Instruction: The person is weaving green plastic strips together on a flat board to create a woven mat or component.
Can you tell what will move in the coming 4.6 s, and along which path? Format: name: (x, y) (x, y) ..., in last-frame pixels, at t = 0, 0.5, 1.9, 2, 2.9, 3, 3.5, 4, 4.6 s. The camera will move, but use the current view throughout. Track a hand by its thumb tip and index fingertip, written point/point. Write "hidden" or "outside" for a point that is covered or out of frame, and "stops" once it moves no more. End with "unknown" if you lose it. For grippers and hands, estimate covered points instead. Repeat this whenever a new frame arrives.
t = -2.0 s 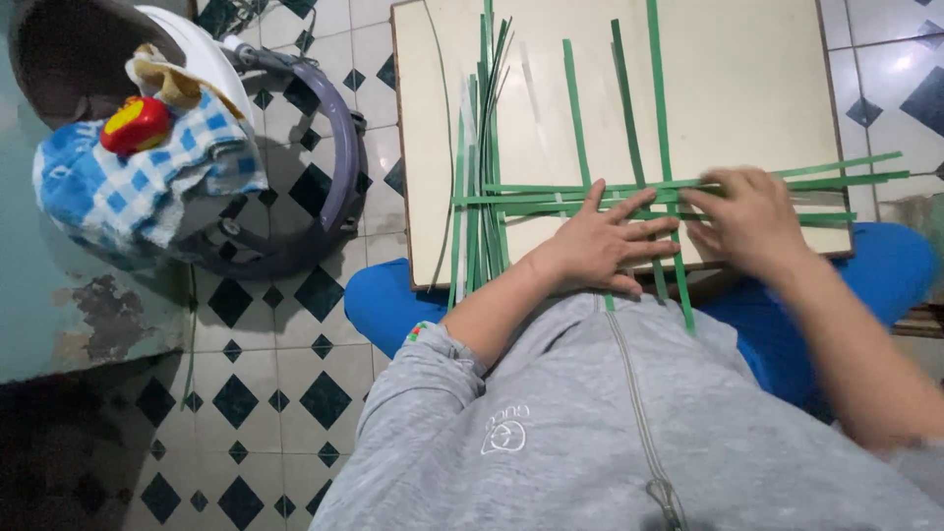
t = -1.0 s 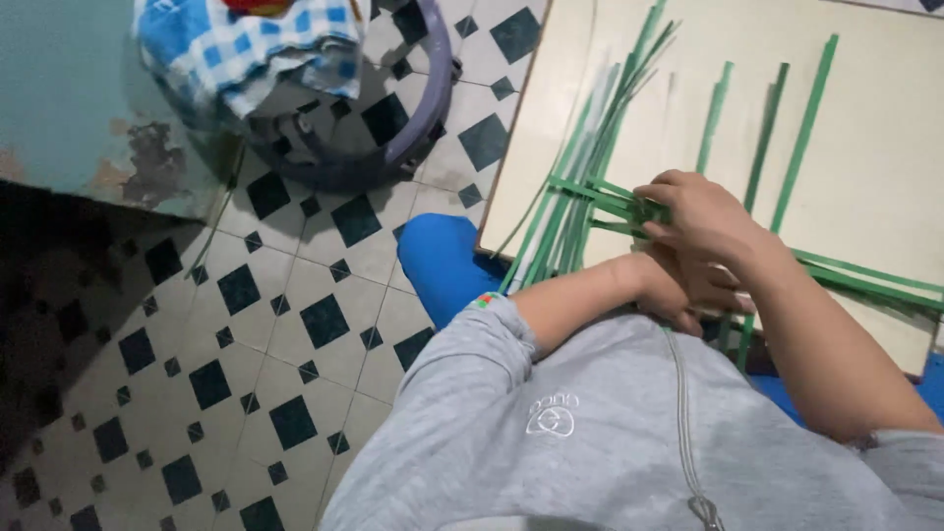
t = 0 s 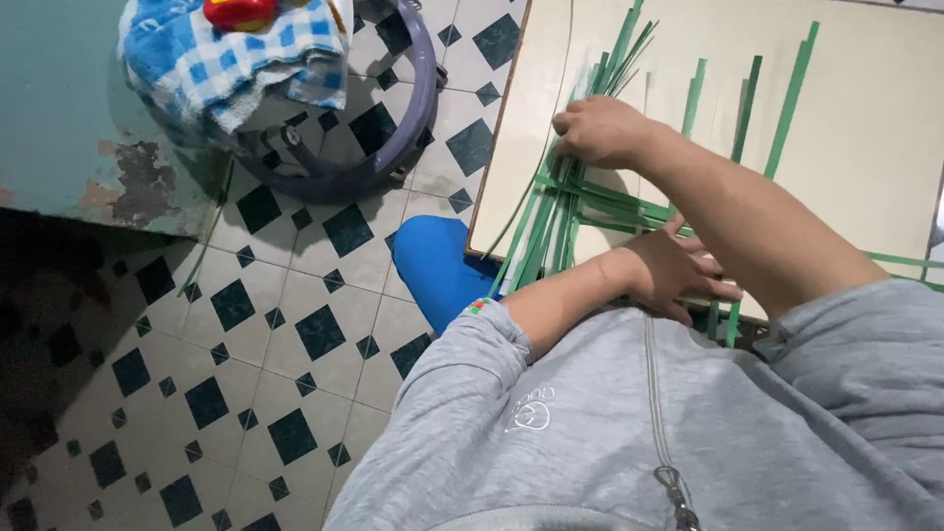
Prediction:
dark green plastic strip: (578, 148) hidden (884, 228) (895, 228) (880, 228) (883, 225) (860, 215) (874, 271) (853, 263)

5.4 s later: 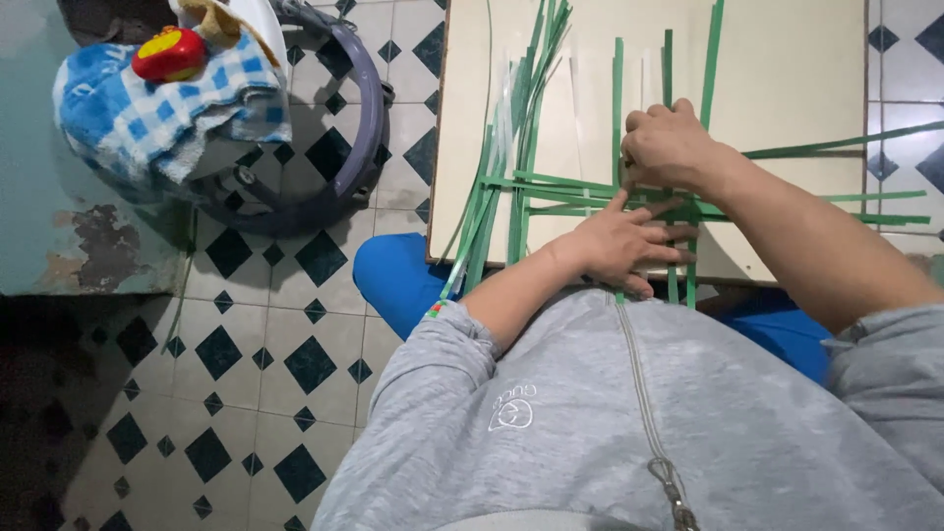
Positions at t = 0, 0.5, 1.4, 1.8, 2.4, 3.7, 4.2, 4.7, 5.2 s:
dark green plastic strip: (782, 152) (762, 158) (739, 152) (705, 182) (690, 183) (694, 192) stops
right hand: (637, 175)/(635, 164) (600, 170)/(601, 166) (764, 153)/(750, 147) (723, 188)/(714, 181) (750, 188)/(737, 181) (660, 178)/(648, 180) (580, 179)/(573, 172) (592, 176)/(587, 184) (647, 182)/(640, 183)

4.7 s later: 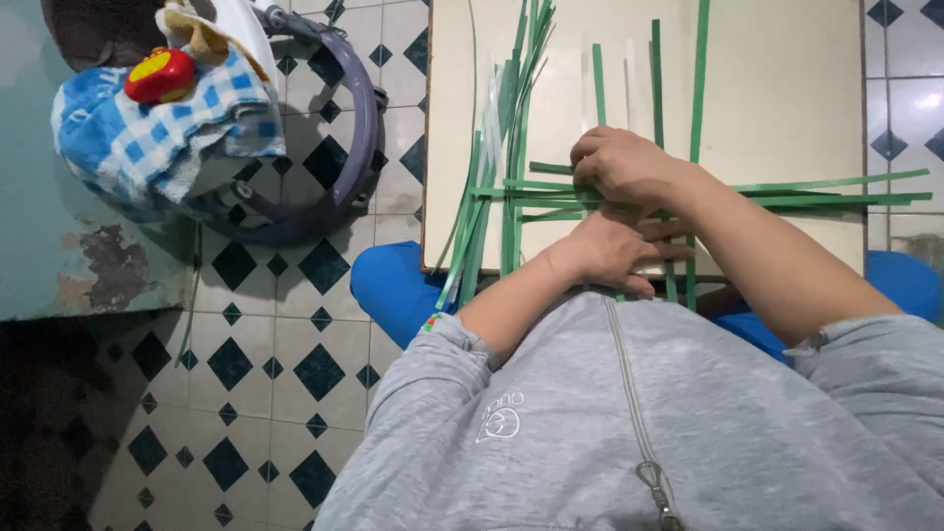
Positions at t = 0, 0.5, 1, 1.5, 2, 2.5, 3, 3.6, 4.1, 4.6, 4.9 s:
dark green plastic strip: (690, 186) (691, 190) (690, 190) (692, 187) (689, 185) (686, 166) (696, 163) (682, 162) (688, 167) (682, 185) (682, 183)
left hand: (654, 297)/(696, 254) (653, 302)/(693, 255) (660, 302)/(697, 256) (657, 299)/(697, 254) (656, 300)/(696, 254) (655, 300)/(696, 254) (657, 293)/(690, 249) (658, 294)/(697, 252) (659, 299)/(682, 253) stops
right hand: (584, 176)/(580, 184) (641, 179)/(635, 180) (809, 181)/(808, 174) (737, 187)/(740, 185) (724, 184)/(724, 186) (710, 169)/(703, 169) (625, 188)/(616, 155) (713, 152)/(701, 143) (665, 178)/(654, 162) (650, 193)/(626, 169) (633, 200)/(620, 182)

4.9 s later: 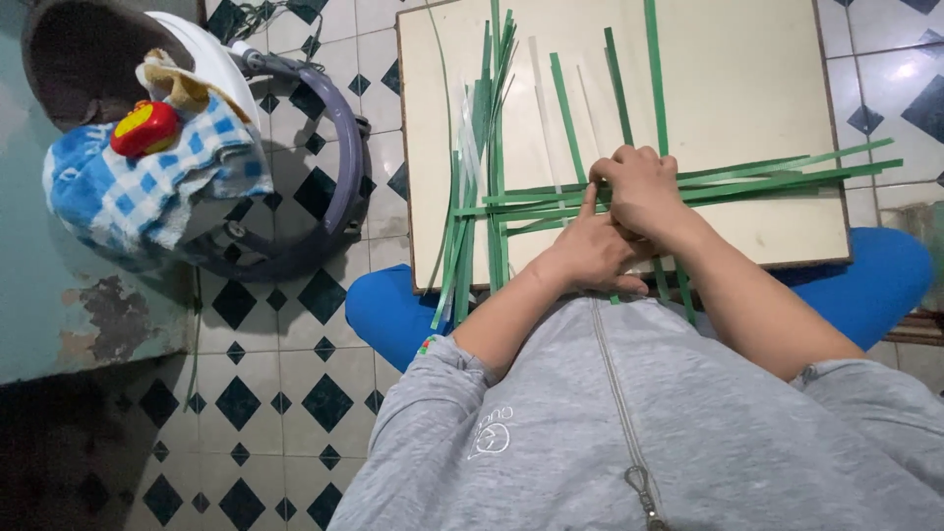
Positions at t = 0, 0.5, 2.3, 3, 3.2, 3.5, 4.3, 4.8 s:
green plastic strip: hidden hidden hidden (774, 124) (786, 103) (758, 119) (754, 132) (736, 123)
left hand: (647, 296)/(663, 244) (651, 295)/(682, 246) (644, 293)/(675, 245) stops
right hand: (612, 201)/(597, 184) (696, 158)/(676, 156) outside/(828, 10) (785, 116)/(789, 115) (790, 90)/(797, 94) (723, 127)/(722, 124) (618, 167)/(601, 140) (593, 166)/(577, 149)

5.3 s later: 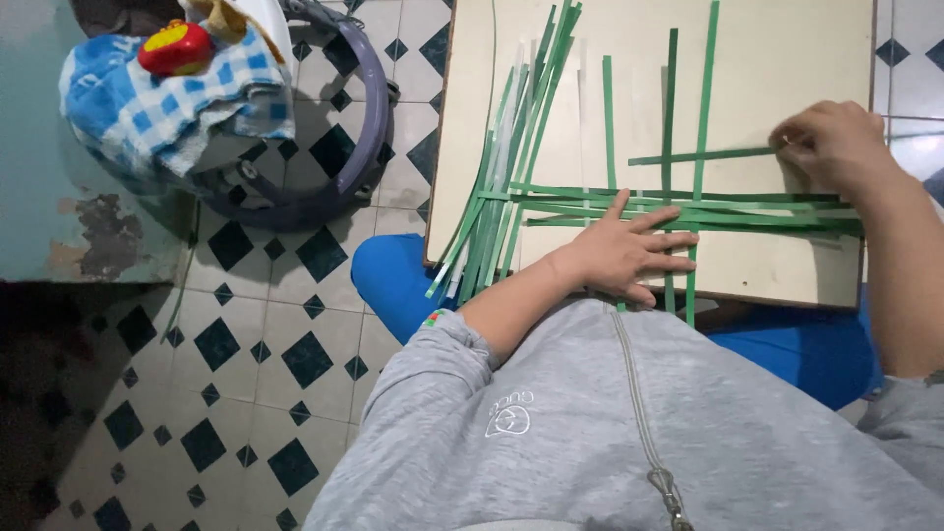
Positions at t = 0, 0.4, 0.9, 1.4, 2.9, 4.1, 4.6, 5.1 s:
green plastic strip: (782, 149) (772, 141) (753, 162) (748, 160) (697, 136) (686, 173) (680, 184) (683, 193)
left hand: (654, 307)/(696, 265) (657, 305)/(696, 263) (655, 306)/(695, 263) (658, 298)/(696, 261) (654, 307)/(695, 264) (658, 304)/(693, 263) (660, 313)/(673, 273) (654, 317)/(676, 276)
right hand: (784, 146)/(773, 143) (775, 158)/(763, 143) (691, 162)/(689, 148) (595, 167)/(592, 154) (699, 136)/(691, 133) (676, 165)/(662, 171) (641, 182)/(631, 192) (646, 191)/(635, 188)

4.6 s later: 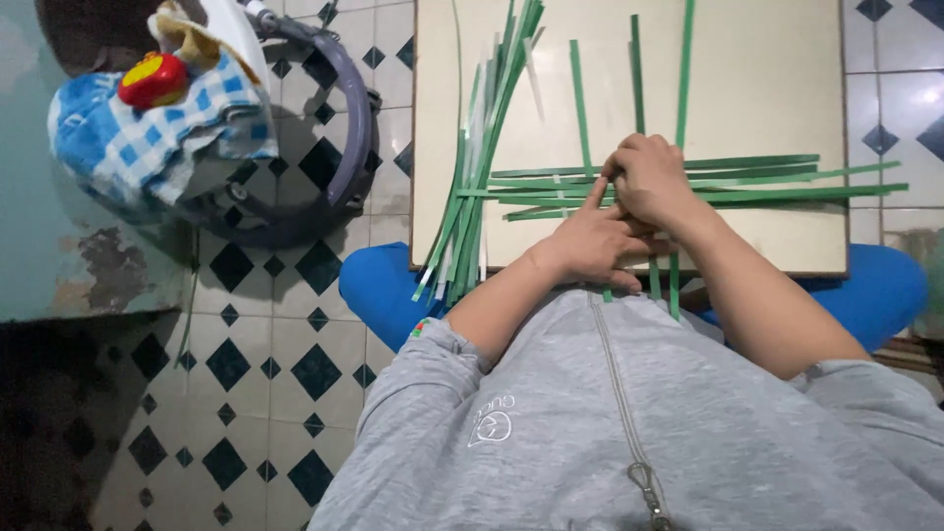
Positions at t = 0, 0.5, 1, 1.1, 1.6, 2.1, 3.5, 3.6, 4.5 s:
left hand: (644, 298)/(655, 256) (638, 302)/(658, 259) (649, 289)/(625, 278) (648, 293)/(624, 281) (636, 296)/(677, 252) stops
right hand: (616, 168)/(608, 179) (622, 176)/(612, 174) (542, 212)/(532, 207) (546, 207)/(537, 206) (687, 190)/(690, 180) (708, 213)/(699, 187) (693, 191)/(696, 183) (704, 191)/(706, 182) (679, 198)/(672, 163)

